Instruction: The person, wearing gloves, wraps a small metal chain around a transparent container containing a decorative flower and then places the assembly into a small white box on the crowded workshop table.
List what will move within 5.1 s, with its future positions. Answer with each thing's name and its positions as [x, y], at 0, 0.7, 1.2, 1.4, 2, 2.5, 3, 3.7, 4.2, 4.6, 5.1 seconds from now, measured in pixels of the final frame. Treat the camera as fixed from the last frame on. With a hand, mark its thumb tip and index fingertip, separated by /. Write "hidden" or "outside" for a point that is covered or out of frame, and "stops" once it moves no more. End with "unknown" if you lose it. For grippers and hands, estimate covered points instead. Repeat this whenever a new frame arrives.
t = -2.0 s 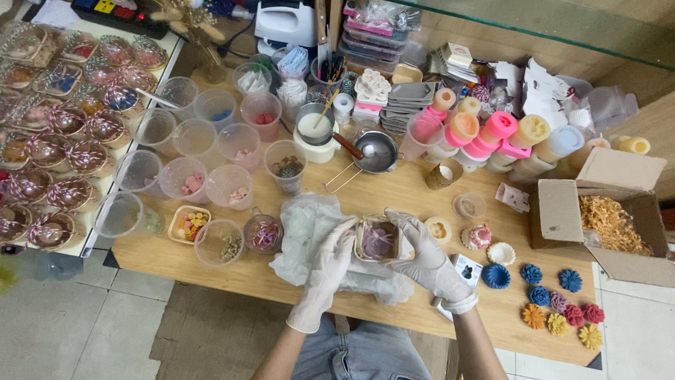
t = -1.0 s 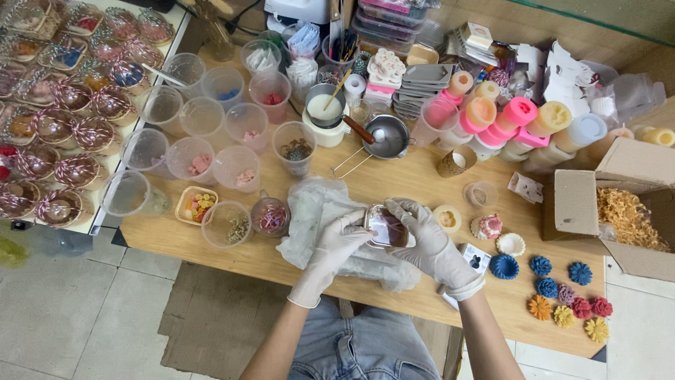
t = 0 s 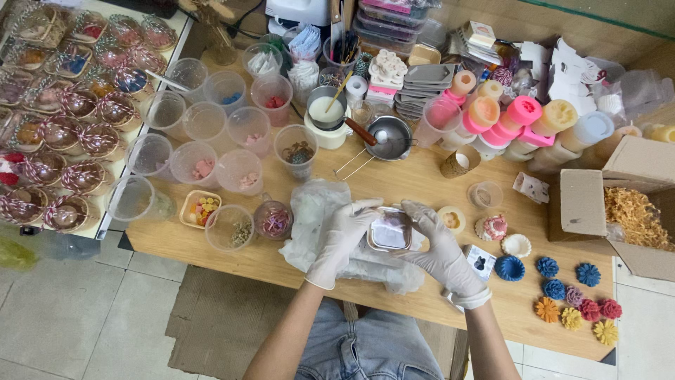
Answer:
small clear-lidded container with purple flower: [388, 229] [376, 232] [369, 232] stops
left hand: [377, 214]/[380, 204] [364, 215]/[368, 206] [305, 140]/[307, 139] [310, 147]/[311, 145] [309, 139]/[311, 138] [289, 143]/[291, 141] [305, 139]/[312, 132] [297, 121]/[287, 98] [300, 127]/[313, 104] [302, 127]/[323, 104] [299, 132]/[304, 127]
right hand: [393, 258]/[402, 202] [383, 265]/[387, 208] [423, 244]/[423, 221] [430, 246]/[428, 226] [418, 233]/[412, 216] [317, 159]/[311, 140] [311, 167]/[303, 119] [320, 149]/[319, 140] [314, 145]/[314, 140] [318, 143]/[313, 137] [327, 148]/[319, 140]

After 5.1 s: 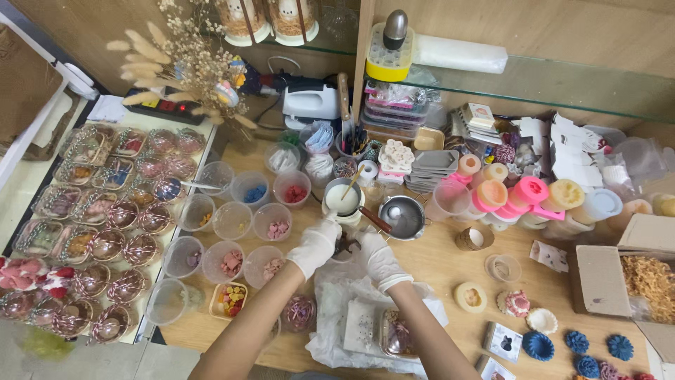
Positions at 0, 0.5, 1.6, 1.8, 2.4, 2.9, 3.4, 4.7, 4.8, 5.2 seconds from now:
green and white twisted cord: hidden hidden [330, 243] [325, 246] [318, 243] [317, 239] [316, 221] [472, 196] [463, 204] [494, 227]
left hand: [328, 225]/[332, 218] [323, 248]/[323, 240] [313, 243]/[312, 243] [310, 247]/[308, 245] [307, 253]/[306, 241] [302, 239]/[301, 232] [303, 217]/[307, 217] [377, 236]/[369, 209] [433, 246]/[421, 193] [481, 222]/[496, 220]
right hand: [357, 246]/[349, 238] [345, 244]/[343, 240] [337, 249]/[336, 233] [336, 253]/[329, 230] [329, 247]/[327, 230] [331, 243]/[324, 227] [317, 252]/[323, 218] [504, 181]/[490, 176] [486, 199]/[476, 193] [540, 201]/[524, 197]

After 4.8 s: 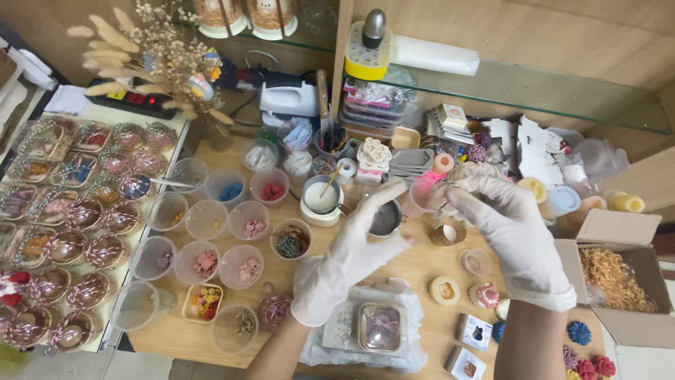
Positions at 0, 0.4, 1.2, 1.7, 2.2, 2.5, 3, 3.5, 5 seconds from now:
green and white twisted cord: [438, 201] [467, 223] [430, 263] [437, 308] [438, 337] [439, 339] [372, 344] [416, 356] outside
left hand: [409, 242]/[398, 190] [455, 218]/[469, 216] [374, 275]/[388, 282] [374, 325]/[390, 330] [373, 356]/[387, 363] [374, 363]/[391, 367] [367, 329]/[389, 320] [404, 338]/[425, 327] outside
right hand: [459, 196]/[449, 190] [509, 198]/[495, 194] [539, 215]/[538, 227] [551, 265]/[540, 270] [553, 283]/[545, 277] [551, 279]/[546, 276] [487, 303]/[493, 281] outside outside/[494, 369]

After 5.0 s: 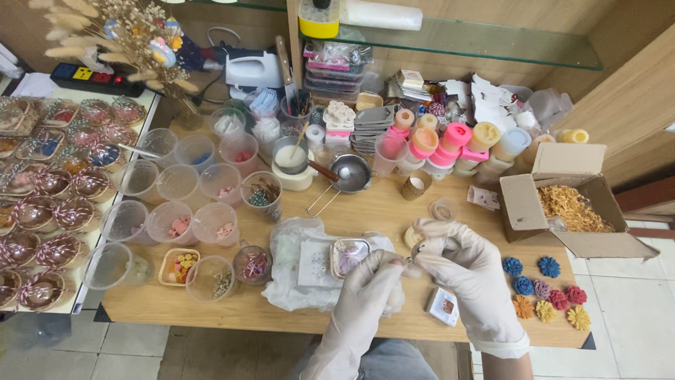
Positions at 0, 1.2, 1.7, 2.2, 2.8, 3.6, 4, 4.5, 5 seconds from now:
green and white twisted cord: [408, 258] [380, 284] [378, 279] [382, 281] [375, 265] [373, 270] [374, 270] [379, 280] [379, 277]
left hand: [400, 266]/[408, 278] [385, 293]/[388, 293] [378, 287]/[382, 288] [385, 292]/[386, 291] [377, 272]/[374, 269] [376, 280]/[371, 276] [377, 280]/[372, 278] [377, 290]/[374, 296] [383, 290]/[382, 288]
right hand: [424, 259]/[423, 239] [403, 296]/[401, 283] [398, 287]/[403, 273] [403, 295]/[408, 282] [394, 280]/[407, 271] [387, 279]/[394, 265] [385, 280]/[388, 271] [388, 293]/[397, 292] [388, 287]/[396, 286]

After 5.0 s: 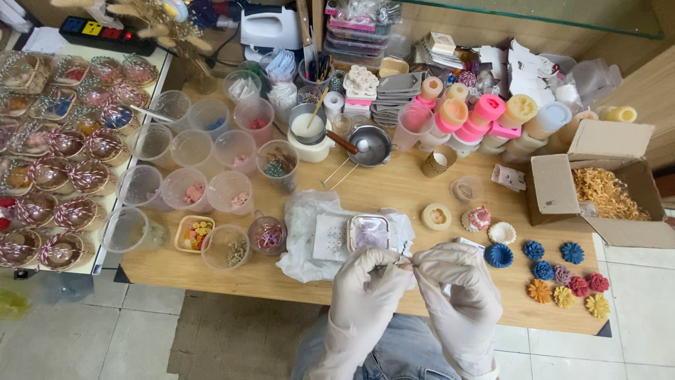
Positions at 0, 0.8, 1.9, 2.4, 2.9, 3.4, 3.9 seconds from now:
green and white twisted cord: [405, 263] [398, 258] [407, 286] [403, 290] [401, 280] [389, 266] [402, 267]
left hand: [407, 275]/[407, 273] [404, 266]/[401, 262] [406, 298]/[402, 299] [399, 304]/[394, 302] [400, 294]/[397, 293] [390, 274]/[388, 271] [400, 276]/[397, 271]
right hand: [415, 274]/[425, 275] [419, 274]/[431, 265] [437, 287]/[440, 273] [425, 316]/[418, 290] [413, 289]/[417, 286] [402, 285]/[405, 272] [414, 280]/[424, 273]

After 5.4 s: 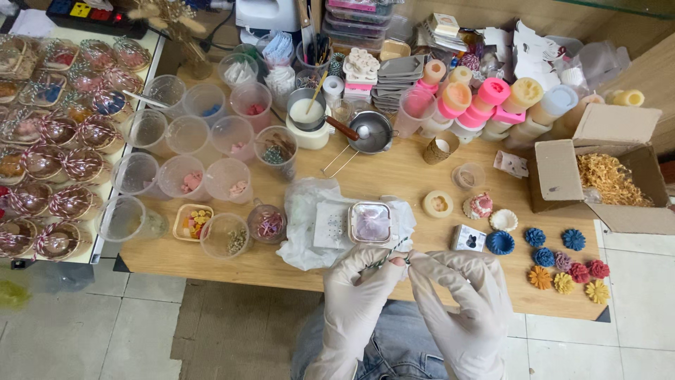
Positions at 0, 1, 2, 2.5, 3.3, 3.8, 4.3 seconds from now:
green and white twisted cord: [393, 255] [406, 267] [402, 261] [400, 260] [403, 268] stops
left hand: [400, 263]/[401, 255] [408, 276]/[397, 264] [405, 267]/[399, 256] [402, 263]/[397, 260] [407, 270]/[404, 268] [404, 269]/[408, 267] [410, 272]/[405, 268]
right hand: [416, 276]/[422, 260] [436, 277]/[431, 272] [419, 283]/[420, 263] [413, 279]/[424, 266] [422, 281]/[427, 269] [438, 288]/[445, 277] [425, 286]/[430, 270]

